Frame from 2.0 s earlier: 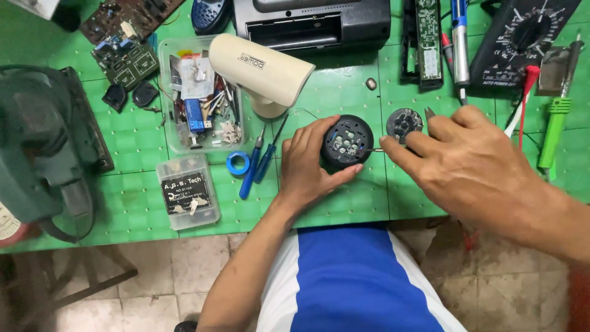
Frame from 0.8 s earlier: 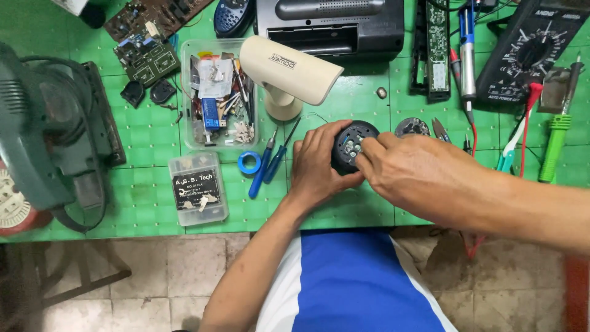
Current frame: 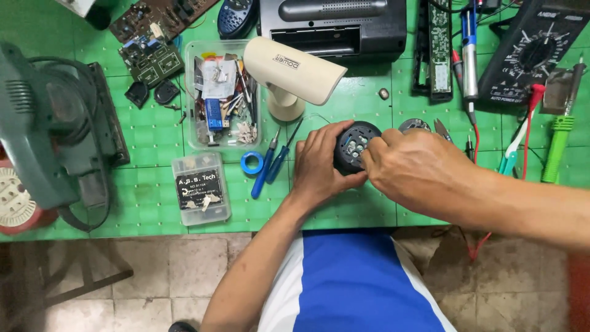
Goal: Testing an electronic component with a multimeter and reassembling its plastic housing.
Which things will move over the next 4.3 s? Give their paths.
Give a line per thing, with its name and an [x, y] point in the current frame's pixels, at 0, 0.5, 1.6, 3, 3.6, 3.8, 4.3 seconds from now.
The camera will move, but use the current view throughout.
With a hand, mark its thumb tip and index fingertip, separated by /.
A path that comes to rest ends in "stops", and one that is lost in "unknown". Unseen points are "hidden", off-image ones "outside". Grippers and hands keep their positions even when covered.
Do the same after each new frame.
left hand: [364, 174]/[351, 124] [365, 173]/[351, 124] [363, 173]/[352, 124] [361, 172]/[351, 124] [368, 176]/[349, 124] [369, 176]/[347, 122] [360, 172]/[341, 139]
right hand: [387, 157]/[389, 171] [396, 157]/[388, 168] [382, 158]/[389, 171] [379, 157]/[385, 172] [389, 131]/[383, 140] [378, 134]/[374, 141] [355, 149]/[356, 154]

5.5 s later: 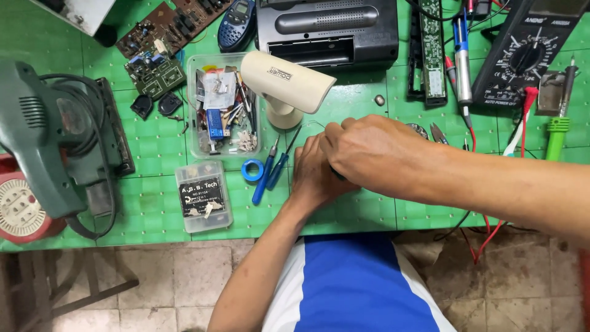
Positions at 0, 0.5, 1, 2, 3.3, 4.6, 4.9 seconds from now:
right hand: [355, 148]/[356, 154] [357, 141]/[359, 152] [355, 142]/[355, 150] [347, 148]/[354, 155] [344, 151]/[352, 159] [345, 147]/[351, 158] [339, 153]/[352, 161]

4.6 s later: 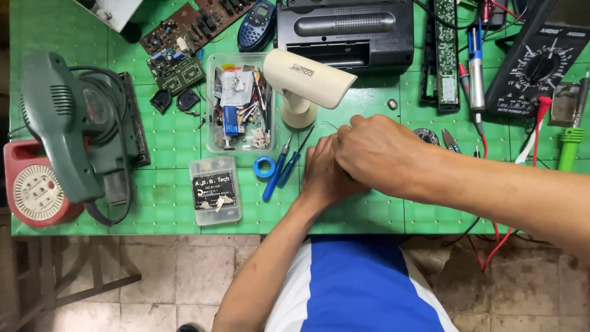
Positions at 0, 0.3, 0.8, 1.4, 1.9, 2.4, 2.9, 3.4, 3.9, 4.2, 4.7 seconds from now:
round black speaker housing: hidden hidden [369, 155] [371, 156] [369, 157] [369, 157] [371, 157] [376, 158] [367, 137] [373, 136] [398, 158]
thin metal precision screwdriver: hidden hidden [394, 120] hidden hidden hidden hidden hidden [438, 118] [438, 127] [454, 118]
left hand: [371, 179]/[352, 143] [372, 180]/[353, 142] [380, 186]/[359, 129] [381, 181]/[369, 130] [381, 181]/[367, 132] [381, 181]/[365, 133] [381, 182]/[366, 131] [378, 180]/[367, 132] [367, 159]/[346, 111] [370, 159]/[359, 103] [396, 196]/[388, 116]
right hand: [359, 148]/[364, 159] [352, 153]/[365, 162] [420, 124]/[412, 120] [411, 135]/[411, 139] [397, 137]/[395, 142] [396, 135]/[388, 136] [400, 131]/[396, 134] [401, 131]/[403, 146] [450, 124]/[449, 117] [446, 132]/[445, 124] [391, 191]/[405, 129]

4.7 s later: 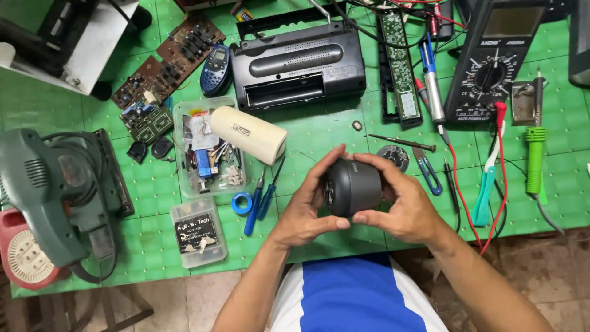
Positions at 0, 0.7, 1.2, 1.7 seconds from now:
round black speaker housing: [353, 187] [356, 187] [333, 185] [335, 183]
left hand: [352, 227]/[336, 149] [348, 203]/[346, 148] [345, 213]/[319, 153] [352, 201]/[326, 150]
right hand: [352, 219]/[359, 156] [347, 213]/[361, 171] [375, 183]/[381, 157] [410, 142]/[418, 146]

